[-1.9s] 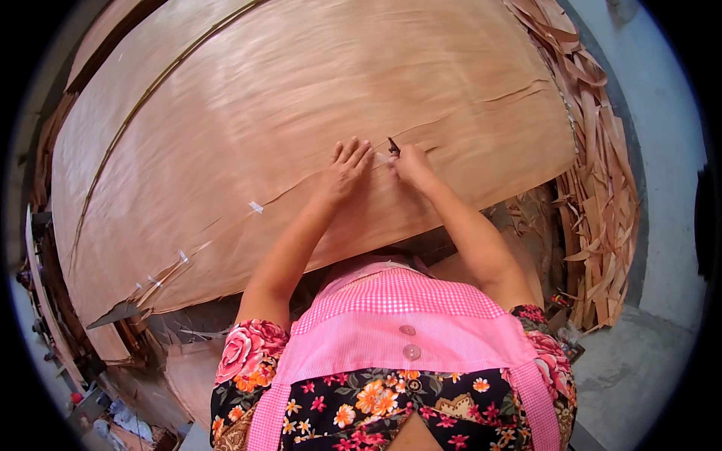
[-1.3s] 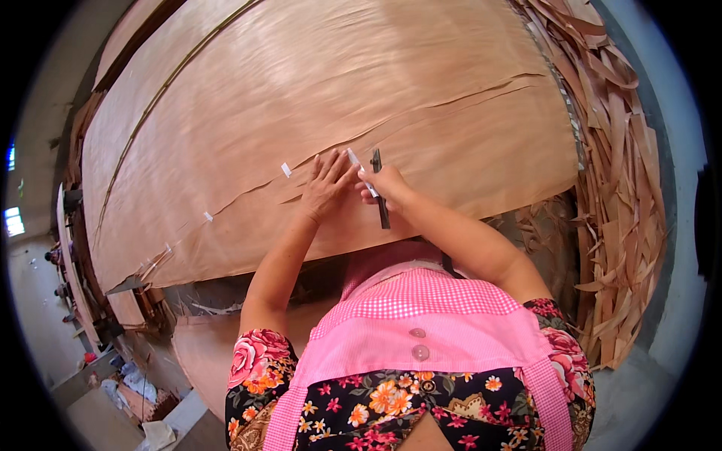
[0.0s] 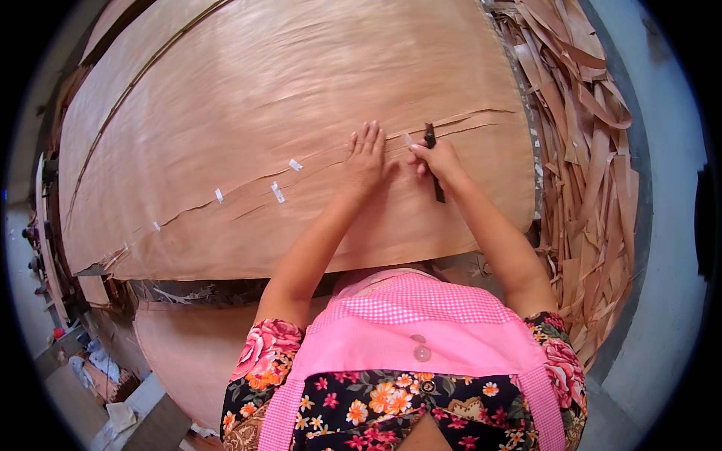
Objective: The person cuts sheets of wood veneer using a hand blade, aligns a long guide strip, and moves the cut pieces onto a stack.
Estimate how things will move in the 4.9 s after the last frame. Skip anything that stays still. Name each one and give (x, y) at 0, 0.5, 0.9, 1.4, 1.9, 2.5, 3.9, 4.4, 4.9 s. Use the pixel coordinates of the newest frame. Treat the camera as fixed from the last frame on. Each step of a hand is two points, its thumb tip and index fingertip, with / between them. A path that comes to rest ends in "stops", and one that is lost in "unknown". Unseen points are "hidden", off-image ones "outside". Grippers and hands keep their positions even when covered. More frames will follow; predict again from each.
black hand blade: (434, 161) (448, 163) (414, 140) (544, 161) (535, 160) (510, 132) (455, 101) (449, 106) (446, 94)
short white tape piece: (410, 141) (395, 142) stops
short white tape piece: hidden hidden hidden hidden (512, 171) (515, 146) (461, 134) (455, 137) (454, 125)
left hand: (397, 160)/(383, 126) (389, 157)/(385, 131) (382, 155)/(380, 138) (418, 157)/(412, 130) (480, 142)/(466, 123) (494, 143)/(478, 126) (462, 123)/(451, 130) (463, 124)/(455, 148) (461, 129)/(447, 146)
right hand: (411, 145)/(410, 149) (432, 155)/(428, 156) (409, 151)/(417, 153) (537, 155)/(533, 149) (533, 165)/(524, 154) (516, 147)/(512, 147) (458, 124)/(458, 125) (453, 131)/(455, 129) (448, 111)/(456, 103)

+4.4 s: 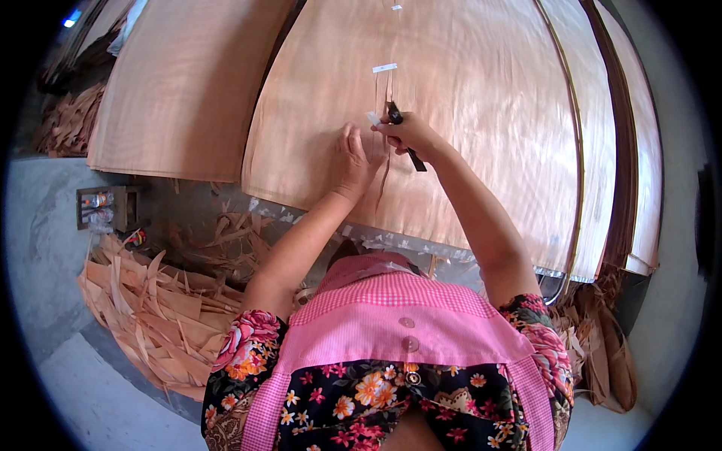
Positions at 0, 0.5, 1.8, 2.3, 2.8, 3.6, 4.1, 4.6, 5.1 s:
black hand blade: (405, 135) (417, 152) (447, 199) (465, 222) (546, 267) (572, 255) (571, 257) (546, 265) (513, 274)
large cracked veneer sheet: (451, 77) (451, 77) (451, 77) (451, 77) (522, 84) (543, 82) (504, 62) (497, 70) (462, 61)
short white tape piece: (373, 120) (384, 137) (372, 144) stops
left hand: (383, 150)/(362, 125) (378, 153)/(366, 124) (339, 145)/(329, 120) (257, 161)/(253, 164) (243, 193)/(269, 171) (374, 193)/(379, 185) (396, 192)/(397, 180) (407, 203)/(405, 193) (393, 244)/(392, 251)
right hand: (379, 128)/(381, 135) (400, 147)/(405, 160) (430, 182)/(426, 188) (455, 210)/(452, 202) (547, 265)/(553, 259) (568, 257)/(580, 250) (571, 257)/(580, 250) (573, 254)/(581, 247) (556, 236)/(561, 224)

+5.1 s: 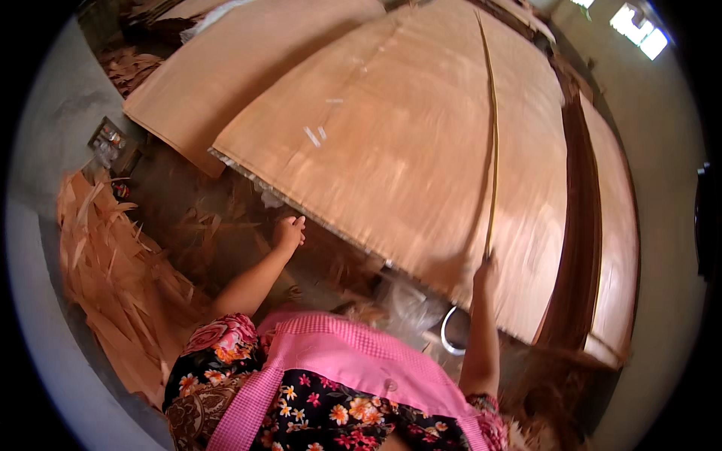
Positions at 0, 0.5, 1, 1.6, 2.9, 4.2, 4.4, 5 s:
black hand blade: (435, 305) (384, 299) (400, 352) (417, 346) (387, 325) (178, 303) (182, 293) (201, 342)
long white tape strip: hidden (398, 286) (392, 311) (413, 340) (363, 326) (191, 297) (192, 291) (203, 327)
left hand: (303, 219)/(302, 229) (288, 269)/(289, 271) (387, 342)/(411, 325) (411, 332)/(407, 334) (365, 311)/(365, 306) (179, 304)/(183, 305) (182, 297)/(186, 298) (205, 319)/(210, 319)
right hand: (487, 260)/(493, 249) (383, 300)/(384, 293) (385, 344)/(388, 334) (410, 350)/(410, 344) (380, 326)/(386, 315) (176, 301)/(178, 298) (182, 292)/(184, 289) (203, 342)/(203, 339)

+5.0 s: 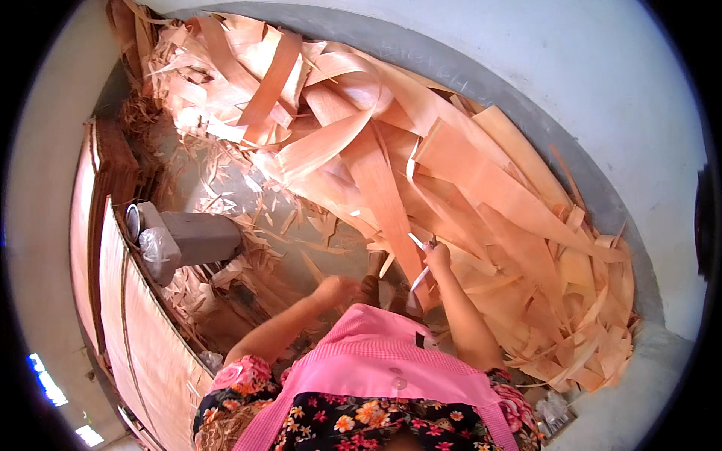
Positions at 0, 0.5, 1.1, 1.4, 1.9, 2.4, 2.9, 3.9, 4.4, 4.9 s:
black hand blade: (432, 245) (409, 267) (469, 231) (448, 251) (444, 257) (474, 217) (474, 220) (499, 378) (504, 369) (495, 372)
long white tape strip: (422, 265) (396, 266) (450, 234) (434, 239) (432, 247) (453, 218) (460, 220) (500, 362) (509, 353) (502, 356)
left hand: (356, 290)/(356, 286) (378, 176)/(375, 180) (399, 161)/(400, 167) (361, 179)/(362, 183) (375, 144)/(379, 140) (352, 175)/(341, 177) (353, 191)/(358, 193) (480, 250)/(472, 246) (470, 224)/(468, 217) (468, 206)/(465, 189)
right hand: (427, 245)/(428, 248) (399, 268)/(400, 271) (467, 212)/(468, 211) (448, 230)/(446, 233) (444, 237)/(443, 240) (484, 195)/(481, 200) (471, 205)/(473, 202) (501, 366)/(496, 364) (509, 356)/(505, 355) (503, 360)/(499, 358)

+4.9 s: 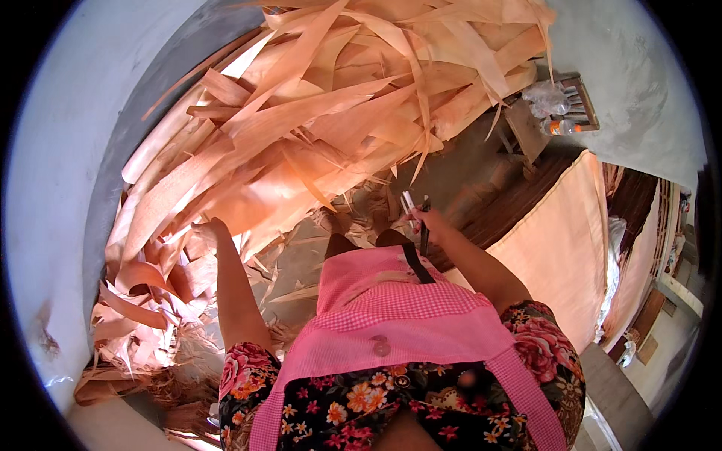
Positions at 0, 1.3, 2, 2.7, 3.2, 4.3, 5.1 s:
black hand blade: (425, 225) (389, 191) (400, 207) (470, 206) (527, 112) (555, 28) (561, 46)
long white tape strip: (410, 207) hidden (399, 183) (465, 183) (522, 102) hidden (550, 24)
left hand: (209, 220)/(194, 221) (275, 158)/(274, 152) (329, 210)/(333, 183) (328, 256)/(329, 241) (410, 110)/(412, 97) outside unknown
right hand: (414, 209)/(409, 213) (388, 167)/(389, 169) (392, 188)/(392, 194) (464, 186)/(460, 189) (526, 94)/(521, 96) (549, 22)/(548, 23) (553, 28)/(546, 28)

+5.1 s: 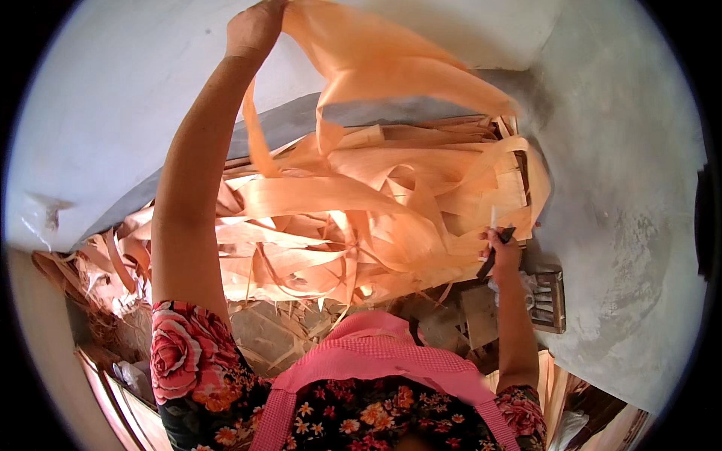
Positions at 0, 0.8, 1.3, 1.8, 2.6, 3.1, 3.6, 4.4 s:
black hand blade: (495, 253) (221, 187) (229, 222) (274, 285) (149, 402) (125, 426) (169, 394) (120, 361)
long wide veneer offcut: (378, 62) (222, 116) (124, 230) (149, 382) outside outside outside outside
long white tape strip: (493, 225) (356, 244) (231, 256) hidden hidden hidden (159, 393) (147, 367)
left hand: (281, 9)/(279, 3) (187, 230)/(148, 191) (70, 221)/(69, 220) unknown
right hand: (492, 231)/(487, 229) (203, 136)/(204, 124) (203, 219)/(209, 226) (265, 259)/(261, 258) (83, 346)/(85, 342) (117, 427)/(118, 428) (151, 398)/(153, 398) (115, 368)/(116, 363)

